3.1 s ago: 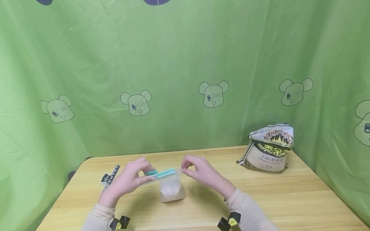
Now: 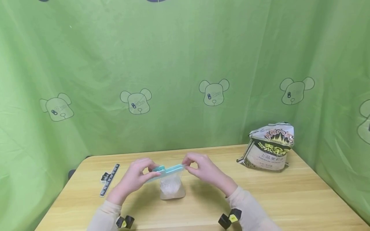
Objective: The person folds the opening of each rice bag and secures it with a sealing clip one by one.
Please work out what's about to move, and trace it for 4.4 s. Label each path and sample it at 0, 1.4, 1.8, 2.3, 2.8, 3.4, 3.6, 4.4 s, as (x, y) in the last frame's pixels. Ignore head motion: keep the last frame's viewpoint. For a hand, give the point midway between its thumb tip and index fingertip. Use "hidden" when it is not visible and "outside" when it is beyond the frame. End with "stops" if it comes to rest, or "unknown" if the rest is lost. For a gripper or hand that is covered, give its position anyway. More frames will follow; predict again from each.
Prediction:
turquoise sealing clip: (162, 172) (166, 171) (166, 171) (166, 171) (166, 171) (166, 171) (166, 171) (171, 171)
right hand: (193, 165) (194, 163) (196, 163) (200, 162) (198, 167) (191, 177) (190, 179) (189, 179)

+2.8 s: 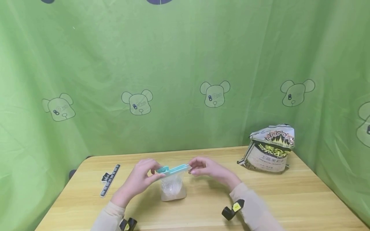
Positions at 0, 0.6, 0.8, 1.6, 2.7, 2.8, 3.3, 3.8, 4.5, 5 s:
turquoise sealing clip: (167, 171) (167, 172) (167, 171) (172, 171) stops
left hand: (173, 172) (174, 173) (174, 172) (179, 172) (183, 170) (182, 169) (181, 167) (176, 164) (169, 161) (176, 162)
right hand: (198, 168) (191, 178) (191, 180) (189, 180) (189, 179) (189, 180) (189, 180) (192, 177) (206, 169) (216, 164)

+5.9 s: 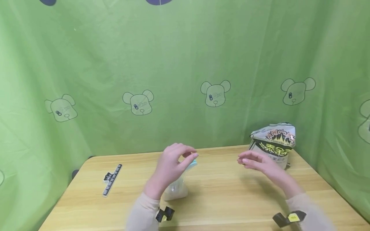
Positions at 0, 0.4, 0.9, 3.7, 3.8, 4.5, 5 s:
large printed rice bag: (273, 147) (273, 147) (273, 147) (270, 148) (270, 147) (258, 151) (250, 155)
left hand: (205, 154) (221, 149) (238, 142) (254, 152) (256, 152) (253, 150) (243, 149)
right hand: (250, 158) (268, 151) (291, 138) unknown

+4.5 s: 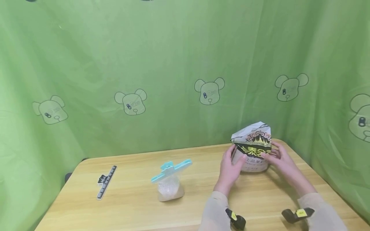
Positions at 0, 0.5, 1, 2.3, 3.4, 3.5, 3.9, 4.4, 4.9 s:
large printed rice bag: (252, 148) (245, 152) (243, 154) (233, 164) (227, 176) stops
left hand: (247, 148) (238, 147) (236, 149) (226, 158) (220, 168) (220, 168) (220, 166) (219, 161) (222, 155)
right hand: (275, 146) (267, 149) (265, 151) (254, 164) (247, 178) (248, 178) (252, 176) (257, 172) (255, 157)

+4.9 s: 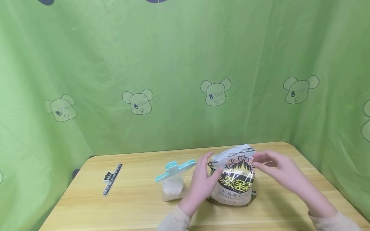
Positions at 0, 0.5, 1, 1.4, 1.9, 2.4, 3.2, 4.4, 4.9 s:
left hand: (227, 157) (230, 147) (231, 149) (232, 150) (231, 150) (232, 150) (234, 151) (235, 154) (234, 155)
right hand: (261, 159) (246, 148) (239, 149) (240, 151) (241, 149) (243, 148) (245, 147) (248, 149) (248, 150)

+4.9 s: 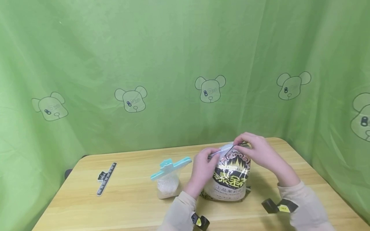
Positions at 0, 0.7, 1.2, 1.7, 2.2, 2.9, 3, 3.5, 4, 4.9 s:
left hand: (228, 151) (234, 149) (239, 146) (240, 146) (238, 147) (229, 152) (228, 152) (224, 153) (225, 152) (237, 148)

